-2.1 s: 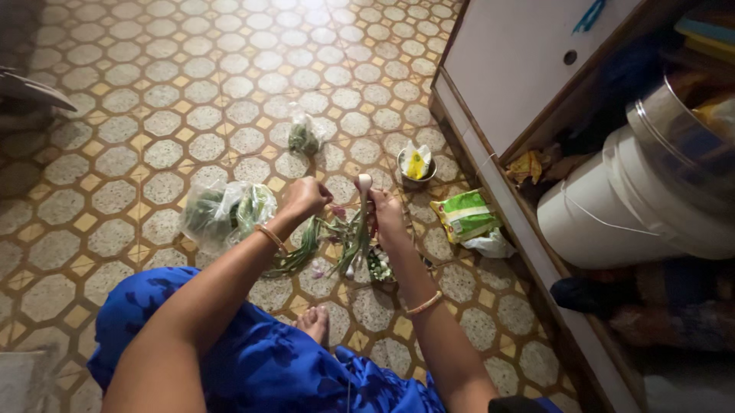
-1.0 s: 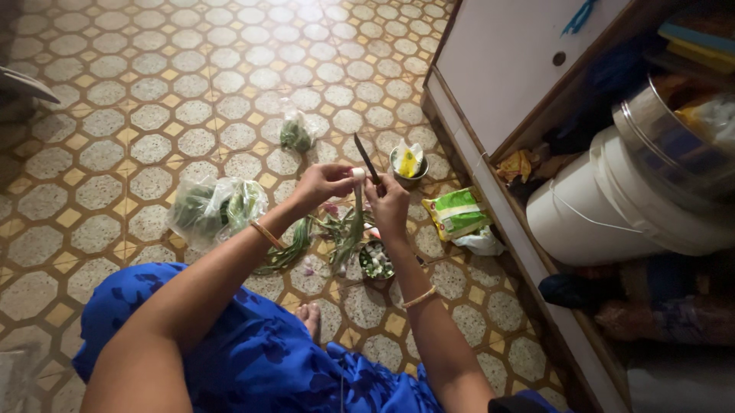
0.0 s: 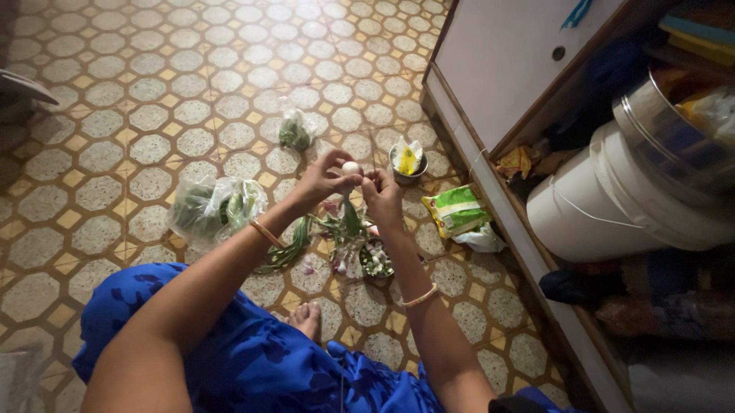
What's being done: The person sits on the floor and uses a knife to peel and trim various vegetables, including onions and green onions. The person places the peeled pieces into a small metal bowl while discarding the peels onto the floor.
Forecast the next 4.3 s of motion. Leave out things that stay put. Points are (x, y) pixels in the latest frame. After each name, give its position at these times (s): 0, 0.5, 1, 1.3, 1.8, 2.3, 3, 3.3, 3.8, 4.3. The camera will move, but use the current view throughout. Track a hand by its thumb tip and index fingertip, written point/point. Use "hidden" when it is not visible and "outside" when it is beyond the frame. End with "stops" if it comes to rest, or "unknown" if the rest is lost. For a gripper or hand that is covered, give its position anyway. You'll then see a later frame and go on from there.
spring onion with pale pink bulb: (347, 197) (344, 200) (348, 202) (347, 197) (326, 196) (320, 191) (324, 203) stops
knife with dark blade and red handle: (376, 172) (380, 162) (385, 162) (387, 160) (395, 161) (400, 171) (365, 167) (359, 173) (363, 171) (371, 169)
left hand: (357, 177)/(354, 159) (346, 169)/(364, 174) (357, 186)/(356, 170) (353, 177)/(364, 174) (352, 168)/(365, 168) (341, 178)/(349, 173) (347, 185)/(347, 189) (349, 186)/(347, 189) (353, 191)/(351, 195) (352, 186)/(351, 195)
right hand: (363, 179)/(363, 179) (375, 179)/(370, 182) (377, 174)/(371, 175) (379, 175)/(373, 175) (388, 177)/(381, 178) (388, 175)/(386, 176) (358, 183)/(362, 181) (360, 182)/(366, 177) (366, 185)/(374, 181) (363, 179)/(365, 181)

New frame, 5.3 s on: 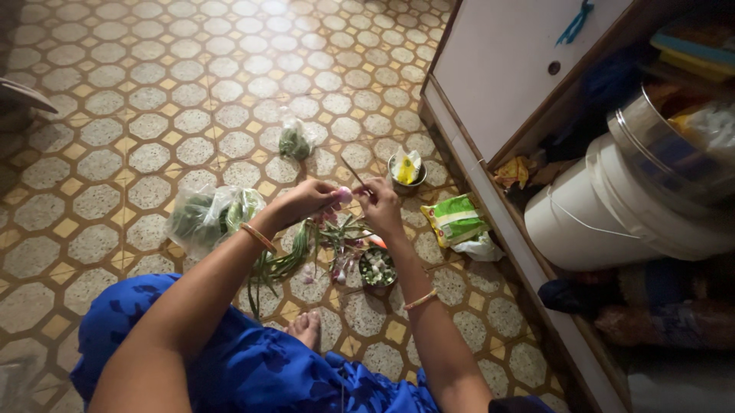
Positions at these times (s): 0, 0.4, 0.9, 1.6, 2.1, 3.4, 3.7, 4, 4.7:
spring onion with pale pink bulb: (322, 208) (322, 206) (318, 205) (318, 210) (320, 209) (315, 203) (277, 173) (293, 169) (314, 155)
knife with dark blade and red handle: (362, 182) (362, 182) (364, 189) (359, 196) (359, 187) hidden (326, 253) (343, 214) (301, 231)
left hand: (341, 194)/(344, 201) (341, 194)/(343, 200) (339, 194)/(342, 195) (335, 189)/(344, 193) (339, 193)/(345, 199) (329, 174)/(326, 173) (283, 131)/(284, 137) (293, 139)/(303, 144) (319, 141)/(325, 144)
right hand: (359, 191)/(354, 188) (351, 193)/(353, 188) (363, 194)/(367, 194) (354, 196)/(357, 196) (348, 196)/(354, 198) (331, 200)/(330, 200) (302, 220)/(301, 225) (343, 192)/(343, 194) (305, 236)/(298, 240)

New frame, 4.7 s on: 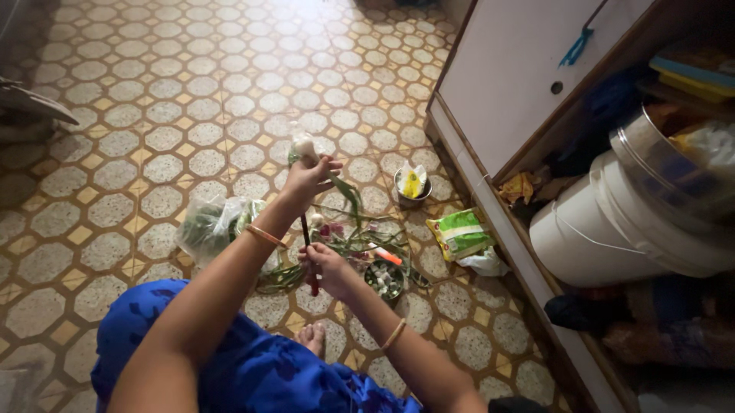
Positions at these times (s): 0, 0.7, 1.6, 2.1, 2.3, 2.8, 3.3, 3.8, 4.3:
spring onion with pale pink bulb: (323, 170) (329, 175) (324, 186) (315, 181) (311, 174) (290, 165) (324, 187) (349, 197) (358, 211)
knife with dark blade and red handle: (308, 244) (371, 200) (363, 197) (355, 195) (352, 198) (345, 206) (352, 215) (372, 188) (383, 199)
left hand: (328, 157)/(334, 160) (324, 160)/(330, 164) (353, 191)/(352, 186) (349, 198)/(347, 193) (347, 197)/(345, 193) (321, 191)/(318, 186) (329, 223)/(324, 222) (341, 235)/(337, 232) (361, 191)/(350, 199)
right hand: (312, 249)/(305, 253) (373, 202)/(361, 215) (369, 200)/(355, 214) (360, 195)/(358, 218) (357, 197)/(358, 221) (364, 195)/(349, 224) (364, 210)/(364, 206) (356, 204)/(361, 200) (362, 203)/(363, 212)

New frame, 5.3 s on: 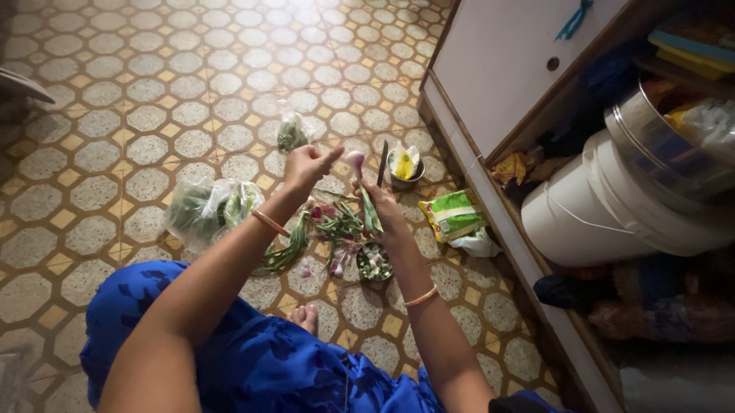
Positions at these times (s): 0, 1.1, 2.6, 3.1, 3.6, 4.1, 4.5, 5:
spring onion with pale pink bulb: (363, 189) (365, 180) (358, 175) (361, 179) stops
knife with dark blade and red handle: (381, 172) (384, 161) (402, 154) (410, 153) (383, 159) (383, 161) (381, 165) (356, 175)
left hand: (341, 152)/(332, 165) (366, 180)/(368, 174) (359, 172)/(369, 173) (366, 180)/(372, 181) (365, 178)/(371, 181) (368, 179)/(372, 180) (368, 185)/(373, 186) (367, 179)/(363, 196)
right hand: (365, 181)/(355, 188) (372, 177)/(387, 179) (388, 168)/(392, 176) (399, 163)/(395, 171) (370, 178)/(389, 176) (373, 179)/(388, 177) (371, 181)/(387, 183) (369, 178)/(369, 180)

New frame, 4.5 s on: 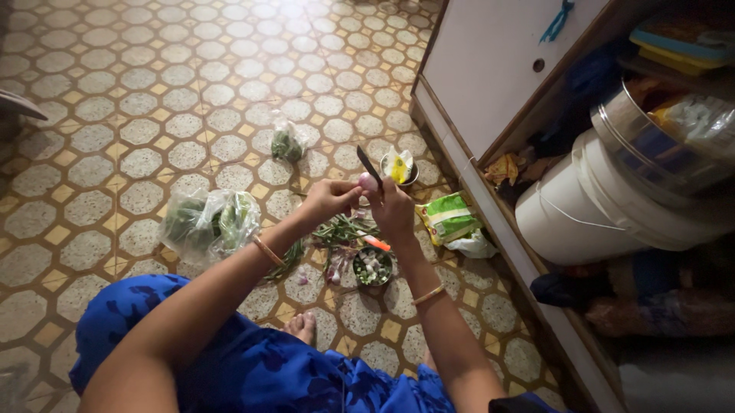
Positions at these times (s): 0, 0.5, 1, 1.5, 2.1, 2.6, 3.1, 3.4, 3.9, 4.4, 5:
spring onion with pale pink bulb: (355, 189) (353, 188) (352, 188) (370, 238) (378, 245) (378, 251) (377, 253) (379, 253) (378, 252) (374, 252) (374, 258)
knife with dark blade and red handle: (372, 171) (348, 181) (403, 159) (410, 216) (397, 240) (393, 239) (393, 242) (393, 243) (394, 250) stops
left hand: (360, 190)/(366, 192) (359, 185)/(356, 202) (367, 184)/(362, 184) (378, 225)/(384, 231) (384, 238)/(390, 241) (383, 241)/(389, 247) (387, 244)/(392, 245) (387, 243)/(394, 245) (388, 243)/(394, 240) (388, 241)/(392, 239) (380, 244)/(381, 253)
right hand: (363, 187)/(379, 189) (361, 184)/(362, 186) (400, 172)/(406, 173) (412, 215)/(415, 219) (391, 244)/(394, 251) (386, 249)/(394, 253) (387, 250)/(396, 257) (388, 250)/(395, 259) (392, 249)/(390, 256) (393, 249)/(384, 268) (383, 254)/(392, 265)

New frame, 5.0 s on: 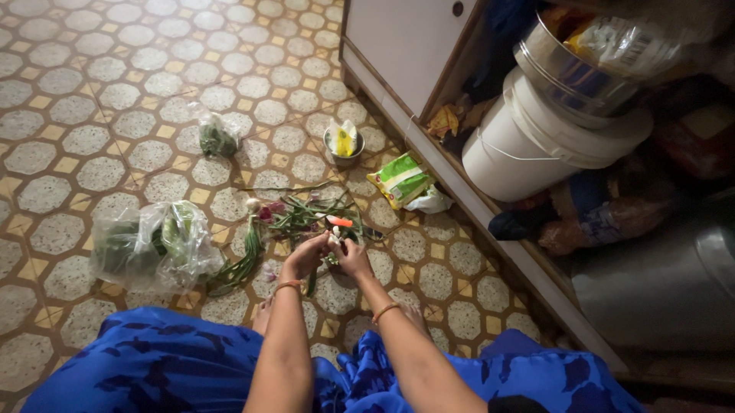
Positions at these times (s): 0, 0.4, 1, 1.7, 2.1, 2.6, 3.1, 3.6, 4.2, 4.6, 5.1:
left hand: (326, 233)/(329, 242) (328, 234)/(333, 240) (336, 231)/(343, 228) (340, 229)/(341, 223) (334, 230)/(338, 228) (325, 225)/(335, 230) (324, 232)/(336, 233) (332, 234)/(338, 233) (331, 233)/(338, 240) (328, 233)/(336, 237) (326, 232)/(334, 233)

